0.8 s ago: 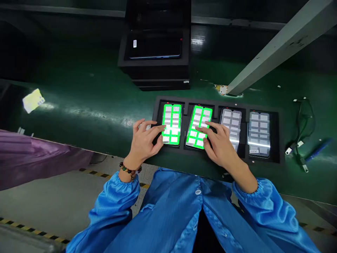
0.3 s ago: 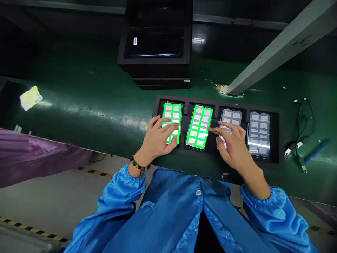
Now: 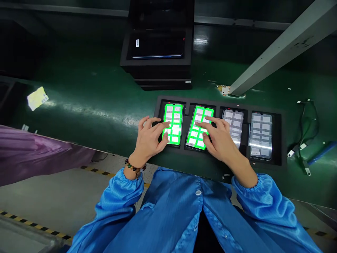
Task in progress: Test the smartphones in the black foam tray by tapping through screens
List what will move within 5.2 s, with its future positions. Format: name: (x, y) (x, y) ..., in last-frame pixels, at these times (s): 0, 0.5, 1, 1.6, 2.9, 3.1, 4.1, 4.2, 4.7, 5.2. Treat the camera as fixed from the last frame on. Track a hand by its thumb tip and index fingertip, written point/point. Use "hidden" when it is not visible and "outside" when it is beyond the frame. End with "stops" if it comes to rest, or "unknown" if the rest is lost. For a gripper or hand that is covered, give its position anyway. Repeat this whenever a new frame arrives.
black foam tray of smartphones: (217, 131) (217, 131) (217, 131) (217, 131) (206, 133) stops
left hand: (166, 133)/(171, 127) (162, 130)/(166, 124) (170, 129)/(175, 122) (167, 123)/(171, 115) (158, 109)/(156, 100) (177, 112)/(173, 110) (188, 132)/(192, 126) (182, 140)/(187, 136) (171, 147)/(178, 143) (188, 137)/(194, 128)
right hand: (205, 134)/(196, 126) (213, 132)/(205, 125) (217, 133)/(208, 125) (205, 125)/(197, 117) unknown

